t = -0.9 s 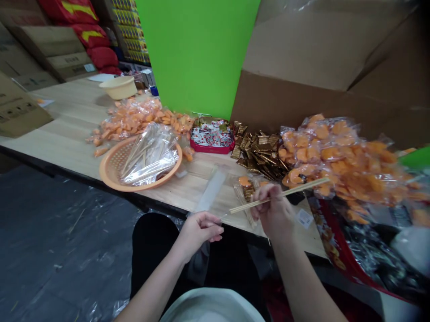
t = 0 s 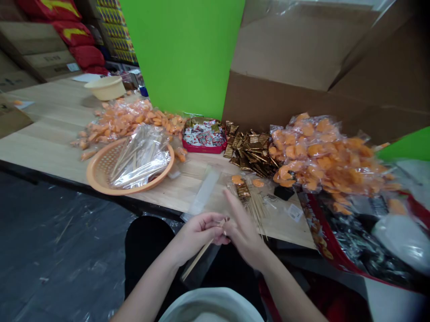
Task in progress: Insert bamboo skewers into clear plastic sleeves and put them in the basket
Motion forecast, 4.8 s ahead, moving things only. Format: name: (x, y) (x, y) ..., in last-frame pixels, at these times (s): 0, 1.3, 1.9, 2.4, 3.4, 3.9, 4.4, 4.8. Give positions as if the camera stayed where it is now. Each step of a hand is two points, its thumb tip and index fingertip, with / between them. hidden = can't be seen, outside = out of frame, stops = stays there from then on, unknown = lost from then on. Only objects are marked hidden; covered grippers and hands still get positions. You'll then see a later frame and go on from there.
clear plastic sleeve: (203, 261) (226, 235) (228, 250) (231, 267) (136, 151) hidden hidden hidden
small bunch of bamboo skewers: (202, 253) (228, 235) (229, 252) (231, 271) (135, 153) hidden hidden hidden
small bunch of bamboo skewers: hidden hidden hidden hidden hidden (258, 209) (263, 216) (240, 236)
left hand: (225, 228)/(228, 219) (224, 223)/(228, 224) (230, 217)/(229, 218) (228, 223)/(227, 219) (155, 169)/(156, 170) (200, 186)/(197, 186) (219, 207)/(219, 208) (252, 232)/(251, 232)
right hand: (230, 216)/(225, 192) (265, 216)/(261, 213) (253, 241)/(249, 225) (243, 230)/(237, 230) (232, 232)/(230, 231) (260, 214)/(261, 215) (269, 223)/(269, 227) (248, 249)/(247, 251)

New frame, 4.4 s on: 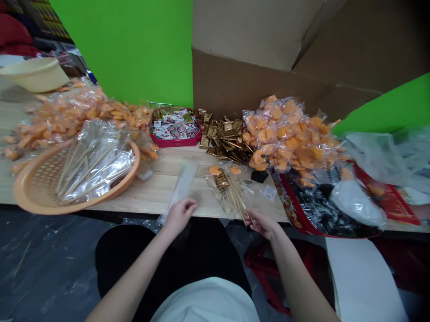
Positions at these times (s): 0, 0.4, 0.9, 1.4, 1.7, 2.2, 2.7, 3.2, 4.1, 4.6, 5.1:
clear plastic sleeve: hidden hidden (184, 186) (208, 222) (202, 238) (210, 257) (201, 265) (199, 265) (203, 247) (203, 241) (207, 243)
small bunch of bamboo skewers: (241, 204) (218, 231) (280, 205) (224, 213) (215, 223) (216, 208) (250, 199) (217, 217) (200, 248) (203, 246) (207, 244)
left hand: (196, 204)/(196, 205) (228, 224)/(229, 224) (204, 196)/(204, 190) (207, 219)/(208, 214) (198, 239)/(202, 238) (206, 241)/(206, 218) (213, 253)/(211, 238) (210, 251)/(217, 238) (201, 228)/(207, 224) (202, 233)/(212, 237) (207, 233)/(215, 239)
right hand: (246, 209)/(247, 214) (226, 241)/(227, 243) (272, 203)/(269, 209) (215, 206)/(214, 214) (205, 223)/(204, 230) (216, 218)/(213, 225) (239, 200)/(230, 216) (216, 205)/(210, 205) (208, 222)/(208, 232) (207, 228)/(200, 225) (211, 232)/(203, 229)

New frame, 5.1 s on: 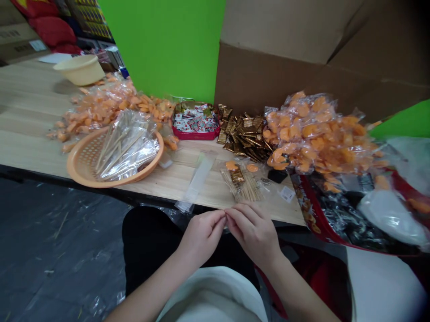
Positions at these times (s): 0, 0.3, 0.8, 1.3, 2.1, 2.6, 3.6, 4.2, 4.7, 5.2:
clear plastic sleeve: (226, 227) (227, 224) (232, 225) (219, 239) (228, 251) (229, 251) (122, 138) hidden hidden hidden
small bunch of bamboo skewers: (225, 228) (227, 227) (223, 235) (220, 243) (228, 253) (229, 252) (121, 140) hidden hidden hidden
small bunch of bamboo skewers: hidden hidden hidden hidden hidden hidden hidden (252, 198) (240, 224) (233, 225)
left hand: (226, 218)/(233, 225) (224, 216)/(233, 218) (231, 222)/(238, 226) (215, 207)/(221, 209) (230, 218)/(229, 212) (222, 204)/(227, 211) (135, 145)/(129, 133) (199, 196)/(202, 191) (246, 221)/(245, 220) (238, 221)/(236, 218)
right hand: (230, 217)/(222, 214) (256, 206)/(251, 205) (242, 215)/(236, 211) unknown

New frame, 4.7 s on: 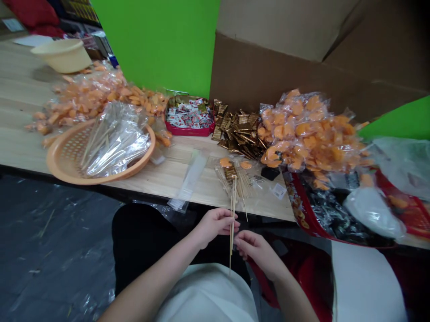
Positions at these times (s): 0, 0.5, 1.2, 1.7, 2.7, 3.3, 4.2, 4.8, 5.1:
clear plastic sleeve: hidden hidden hidden hidden hidden (192, 177) (193, 216) (188, 236) (193, 236)
small bunch of bamboo skewers: (232, 222) (225, 222) (221, 224) (235, 203) (239, 187) (226, 186) (235, 187) (229, 177) (227, 187)
left hand: (238, 219)/(238, 217) (230, 219)/(228, 216) (228, 221)/(214, 217) (193, 199)/(209, 201) (166, 213)/(171, 206) (195, 176)/(198, 176) (201, 192)/(200, 184) (207, 210)/(215, 202) (212, 213)/(218, 206)
right hand: (233, 241)/(236, 247) (247, 231)/(245, 236) (221, 203)/(209, 201) (225, 196)/(214, 195) (224, 195)/(217, 195) (217, 196)/(214, 200) (227, 184)/(217, 188) (212, 187)/(206, 199) (249, 162)/(244, 145)

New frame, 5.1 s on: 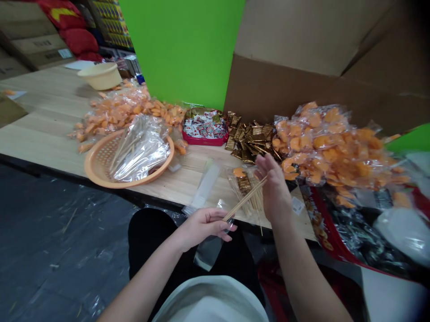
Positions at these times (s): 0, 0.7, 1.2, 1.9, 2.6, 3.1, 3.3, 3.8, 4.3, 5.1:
clear plastic sleeve: (211, 246) (198, 251) (221, 230) (228, 228) (231, 225) (229, 231) (248, 235) (246, 242) (228, 244) (231, 265)
small bunch of bamboo skewers: (245, 199) (197, 246) (221, 231) (229, 227) (229, 230) (230, 231) (248, 235) (245, 246) (224, 246) (227, 269)
left hand: (229, 224)/(234, 217) (225, 218)/(228, 205) (225, 214)/(227, 212) (227, 217)/(233, 214) (228, 223)/(238, 218) (222, 213)/(228, 213) (241, 233)/(239, 209) (255, 243)/(258, 234) (244, 225)/(239, 221) (236, 219)/(253, 233)
right hand: (268, 175)/(262, 158) (227, 218)/(221, 193) (231, 211)/(231, 215) (247, 214)/(240, 206) (239, 217)/(233, 216) (271, 210)/(268, 209) (276, 220)/(272, 221) (281, 213)/(281, 218) (274, 248)/(267, 243) (251, 225)/(237, 217)

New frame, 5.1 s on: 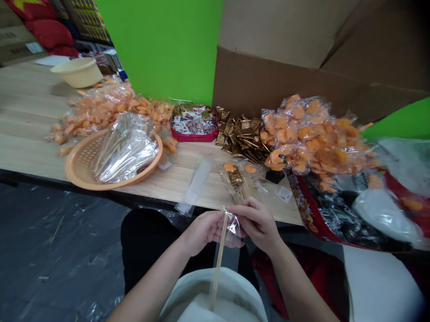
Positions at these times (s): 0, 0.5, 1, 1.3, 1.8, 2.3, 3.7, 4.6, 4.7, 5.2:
clear plastic sleeve: (222, 255) (223, 250) (175, 220) (99, 145) (89, 167) (89, 167) (82, 168) (105, 161) stops
small bunch of bamboo skewers: (219, 259) (218, 255) (174, 220) (99, 147) (94, 168) (94, 168) (84, 169) (105, 161) stops
small bunch of bamboo skewers: hidden hidden hidden hidden (250, 196) (252, 233) (238, 224) (227, 206) (228, 187) (216, 187)
clear plastic sleeve: hidden hidden hidden hidden hidden hidden hidden hidden (194, 186) (199, 178)
left hand: (226, 211)/(242, 223) (230, 213)/(241, 218) (181, 199)/(185, 199) (115, 142)/(108, 133) (202, 199)/(204, 189) (234, 216)/(237, 215) (120, 183)/(112, 176) (172, 163)/(177, 158) (196, 176)/(200, 172) (203, 190)/(207, 189)
right hand: (240, 215)/(227, 209) (251, 205)/(239, 194) (249, 217)/(244, 223) (260, 242)/(261, 247) (249, 199)/(250, 202) (248, 227)/(247, 232) (237, 205)/(230, 202) (234, 196)/(225, 200) (229, 191)/(224, 196) (209, 176)/(209, 183)

